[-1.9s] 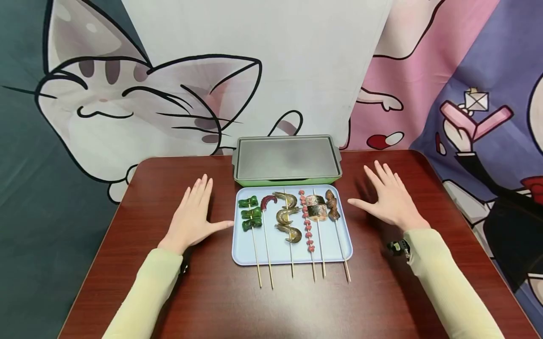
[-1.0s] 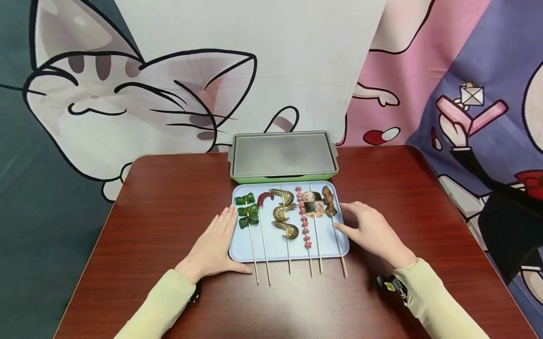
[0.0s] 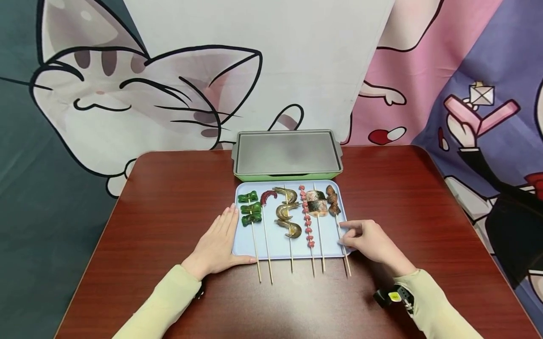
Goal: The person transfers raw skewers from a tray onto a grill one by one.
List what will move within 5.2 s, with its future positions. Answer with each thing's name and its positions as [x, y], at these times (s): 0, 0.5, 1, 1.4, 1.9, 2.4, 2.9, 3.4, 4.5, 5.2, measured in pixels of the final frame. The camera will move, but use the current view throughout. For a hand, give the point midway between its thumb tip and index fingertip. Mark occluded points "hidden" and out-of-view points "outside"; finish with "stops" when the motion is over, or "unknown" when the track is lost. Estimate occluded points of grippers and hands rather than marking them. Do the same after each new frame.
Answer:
brown meat skewer: [336, 217] [337, 216] [347, 202] [342, 161] [330, 155] stops
right hand: [340, 234] [343, 236] [353, 226] [347, 184] [335, 170] [334, 170] [342, 168] [340, 194] [321, 236] [322, 236]

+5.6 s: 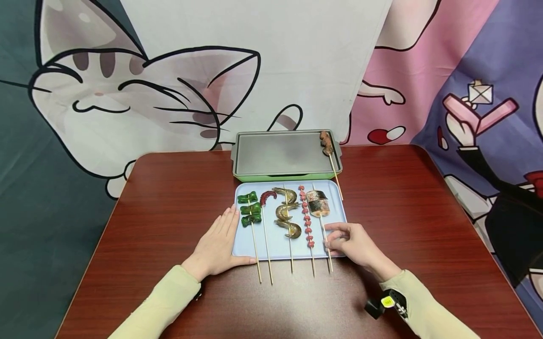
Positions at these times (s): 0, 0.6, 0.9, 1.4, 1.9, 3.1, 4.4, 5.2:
fish chunk skewer: [320, 212] [316, 205] [317, 183] [316, 153] stops
right hand: [325, 236] [325, 235] [325, 214] [321, 175] [316, 170] [322, 165] [330, 208] [328, 233]

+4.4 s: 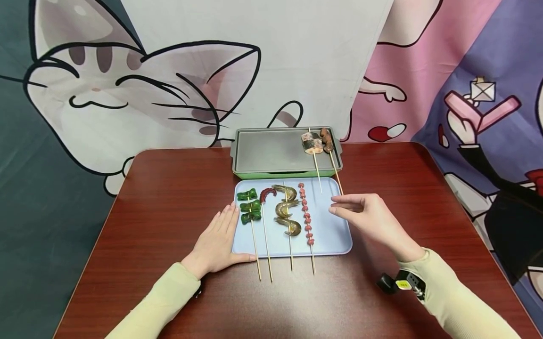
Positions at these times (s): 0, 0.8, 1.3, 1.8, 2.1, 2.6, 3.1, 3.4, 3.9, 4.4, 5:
small pink sausage skewer: [308, 222] [308, 222] [308, 222] [308, 222] [307, 222] [306, 222] [306, 221] [308, 221] [309, 217] [305, 217] [303, 184]
right hand: [331, 206] [328, 231] [319, 248] [313, 258] [311, 258] [314, 258] [309, 258] [311, 259] [316, 260] [316, 263] [312, 230]

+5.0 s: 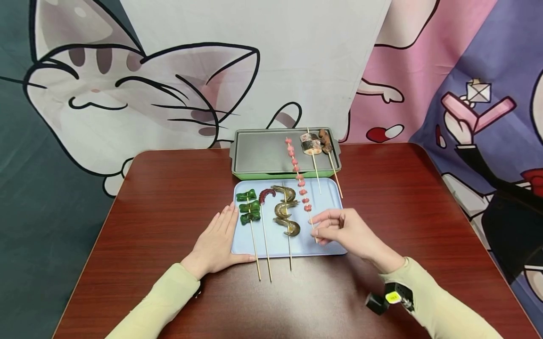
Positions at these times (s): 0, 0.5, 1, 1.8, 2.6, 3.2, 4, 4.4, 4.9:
small pink sausage skewer: [302, 185] [303, 156] stops
right hand: [311, 230] [309, 191] [306, 185] [307, 184] [320, 179] [320, 199] [308, 236] [299, 245] [293, 245]

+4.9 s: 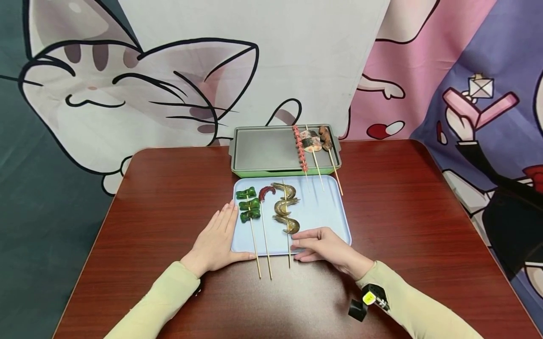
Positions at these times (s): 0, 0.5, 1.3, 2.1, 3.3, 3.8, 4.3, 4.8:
shrimp skewer: [287, 216] [286, 216] [291, 213] [291, 215] [284, 157] stops
right hand: [293, 243] [292, 245] [297, 247] [300, 252] [287, 185] [287, 177] stops

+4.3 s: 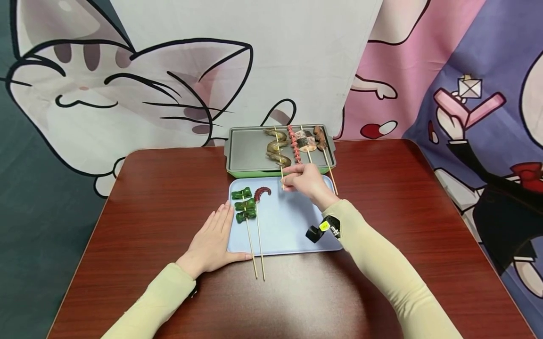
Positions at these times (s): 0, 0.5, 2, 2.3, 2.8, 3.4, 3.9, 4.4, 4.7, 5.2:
red octopus tentacle skewer: [259, 223] [259, 223] [259, 223] [259, 223] [259, 223] [258, 222] [259, 221] [263, 219] [263, 215] [255, 192]
right hand: [282, 176] [284, 174] [272, 218] [265, 229] [260, 238] [259, 241] [260, 238] [265, 235] [266, 235] [262, 215]

